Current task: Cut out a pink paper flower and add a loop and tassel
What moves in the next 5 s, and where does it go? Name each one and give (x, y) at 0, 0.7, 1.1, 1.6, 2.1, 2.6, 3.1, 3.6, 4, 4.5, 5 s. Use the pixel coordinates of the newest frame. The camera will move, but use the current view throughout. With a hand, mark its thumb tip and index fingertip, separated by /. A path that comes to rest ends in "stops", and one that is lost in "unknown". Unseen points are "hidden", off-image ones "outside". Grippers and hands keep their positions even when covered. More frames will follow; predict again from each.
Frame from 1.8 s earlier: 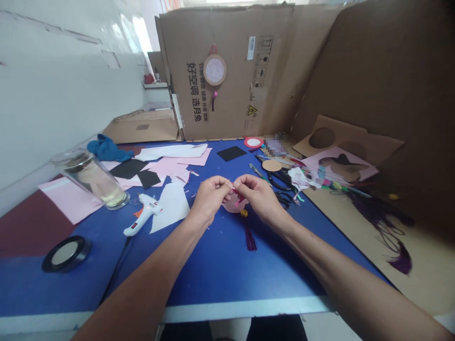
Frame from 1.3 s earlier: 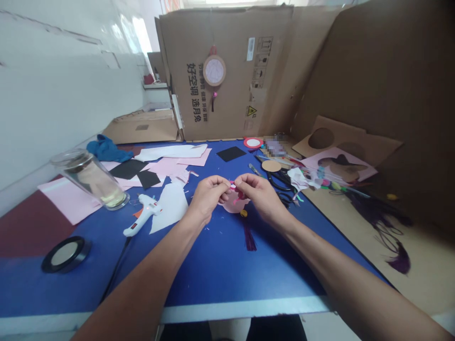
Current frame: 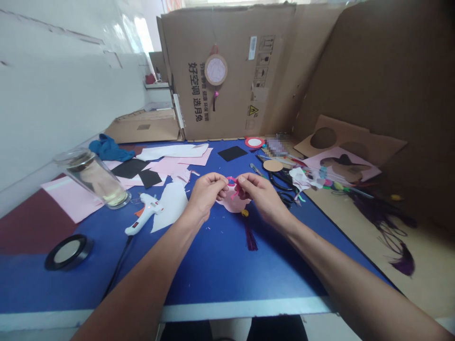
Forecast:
pink ribbon loop: (232, 183) (233, 183) (235, 184) (226, 175) (226, 176) (226, 178) stops
left hand: (228, 182)/(227, 184) (228, 183)/(230, 173) (231, 183)/(234, 180) (221, 177)/(219, 178) (220, 178)/(218, 180) (221, 181)/(221, 183) (222, 181)/(220, 183) (222, 177)/(222, 179) stops
right hand: (236, 177)/(239, 189) (234, 186)/(238, 191) (236, 187)/(241, 191) (250, 168)/(248, 174) (216, 177)/(222, 183) (231, 170)/(232, 178) (226, 179)/(232, 185) (226, 179)/(232, 186) (226, 179)/(232, 185) stops

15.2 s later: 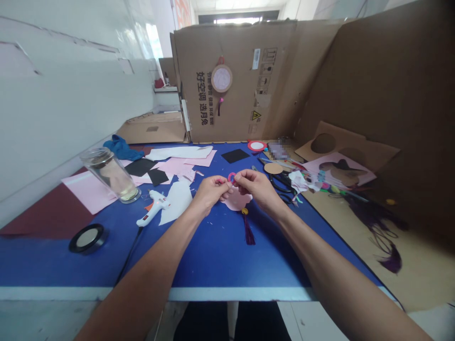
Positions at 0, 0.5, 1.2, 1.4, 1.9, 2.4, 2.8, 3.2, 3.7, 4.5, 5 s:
right hand: (233, 177)/(236, 183) (232, 177)/(235, 183) (234, 174)/(236, 183) (230, 178)/(233, 183) (231, 179)/(235, 184) (234, 176)/(236, 181) (236, 174)/(237, 179) (236, 175)/(236, 181) (233, 178)/(234, 181) (230, 181)/(231, 179) (235, 182)/(236, 167)

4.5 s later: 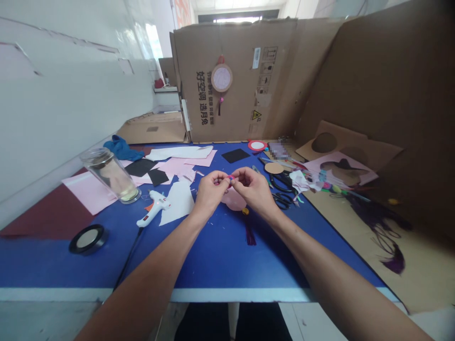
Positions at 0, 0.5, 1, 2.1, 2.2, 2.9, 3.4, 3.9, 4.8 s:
right hand: (231, 181)/(232, 179) (236, 181)/(237, 167) (236, 180)/(241, 163) (241, 179)/(246, 162) (245, 177)/(249, 161) (230, 178)/(233, 182) (232, 178)/(236, 181) (246, 168)/(250, 170) (231, 178)/(235, 182)

